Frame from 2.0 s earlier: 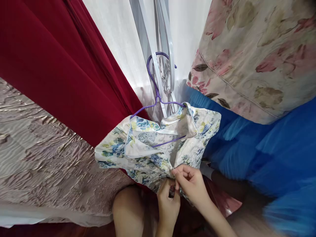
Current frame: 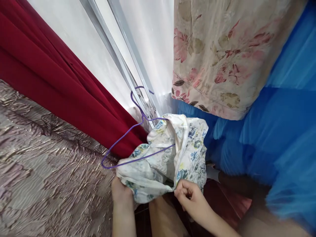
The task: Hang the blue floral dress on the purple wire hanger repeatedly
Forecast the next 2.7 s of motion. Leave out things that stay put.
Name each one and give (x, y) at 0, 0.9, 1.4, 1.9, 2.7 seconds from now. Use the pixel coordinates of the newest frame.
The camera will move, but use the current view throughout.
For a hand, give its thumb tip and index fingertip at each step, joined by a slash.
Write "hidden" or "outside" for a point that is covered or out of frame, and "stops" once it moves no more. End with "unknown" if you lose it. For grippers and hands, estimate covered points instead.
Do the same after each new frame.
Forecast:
blue floral dress: (165, 161) (194, 205) (205, 176) (175, 172) (163, 171)
left hand: (122, 158)/(128, 163) (185, 194)/(191, 193) (177, 202)/(174, 191) (140, 201)/(146, 196) (115, 157)/(113, 154)
right hand: (173, 190)/(179, 200) (194, 206)/(192, 201) (212, 122)/(216, 126) (183, 112)/(184, 113) (185, 121)/(185, 123)

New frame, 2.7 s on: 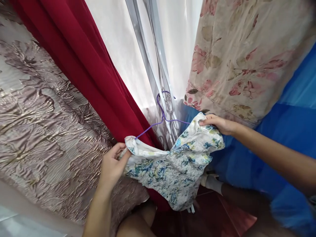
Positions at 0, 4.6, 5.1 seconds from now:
blue floral dress: (175, 168) (164, 166) (163, 170)
left hand: (133, 149)/(129, 147) (162, 184)/(154, 179) (160, 187)/(149, 182)
right hand: (199, 125)/(197, 127) (194, 176)/(195, 182) (188, 172)/(188, 174)

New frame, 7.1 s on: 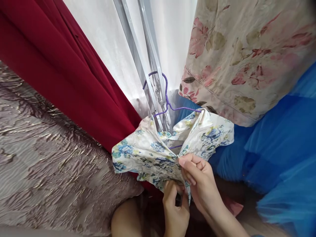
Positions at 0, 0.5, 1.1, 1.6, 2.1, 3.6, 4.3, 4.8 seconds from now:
blue floral dress: (165, 155) (166, 154) (171, 154) (168, 157) (181, 154) (212, 195) (168, 181) (163, 174)
left hand: (185, 191)/(186, 196) (185, 187)/(188, 189) (167, 163)/(160, 151) (138, 125)/(141, 127) (129, 161)/(130, 168) (185, 188)/(187, 191) (104, 192)/(106, 193) (118, 149)/(115, 146)
right hand: (180, 159)/(183, 169) (176, 140)/(178, 146) (179, 138)/(179, 144) (177, 147)/(180, 153) (181, 171)/(184, 177) (211, 183)/(209, 182) (188, 130)/(187, 129) (185, 139)/(190, 144)

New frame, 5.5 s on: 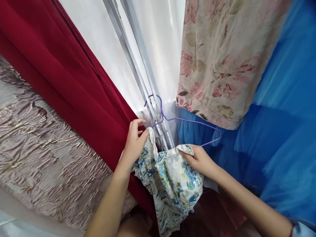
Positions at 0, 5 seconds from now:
blue floral dress: (170, 181) (154, 166)
left hand: (148, 131)/(147, 126) (152, 198)/(147, 196)
right hand: (183, 152)/(187, 158) (170, 185)/(172, 189)

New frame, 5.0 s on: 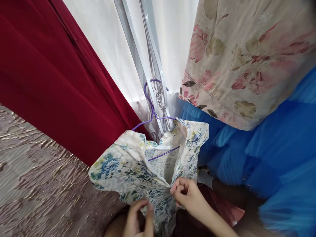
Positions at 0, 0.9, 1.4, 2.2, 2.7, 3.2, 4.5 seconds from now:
blue floral dress: (151, 168) (150, 165) (153, 169) (166, 163) (166, 173) (162, 182) (184, 212)
left hand: (148, 207)/(142, 204) (174, 194)/(176, 203) (174, 200)/(177, 196) (189, 205)/(191, 205) (188, 210)/(191, 212) (186, 221)/(190, 227) (157, 142)/(161, 152)
right hand: (170, 191)/(173, 195) (168, 188)/(176, 197) (176, 196)/(182, 202) (192, 200)/(194, 211) (182, 188)/(185, 196) (170, 148)/(171, 152) (176, 163)/(187, 169)

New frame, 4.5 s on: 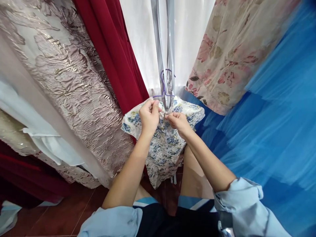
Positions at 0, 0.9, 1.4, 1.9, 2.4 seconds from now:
blue floral dress: (164, 138) (174, 143) (179, 182) (174, 174) (166, 162)
left hand: (157, 99)/(158, 106) (161, 144)/(162, 149) (172, 158)/(178, 148) (169, 150)/(166, 154) (155, 159)/(155, 161)
right hand: (165, 117)/(171, 123) (172, 150)/(174, 154) unknown

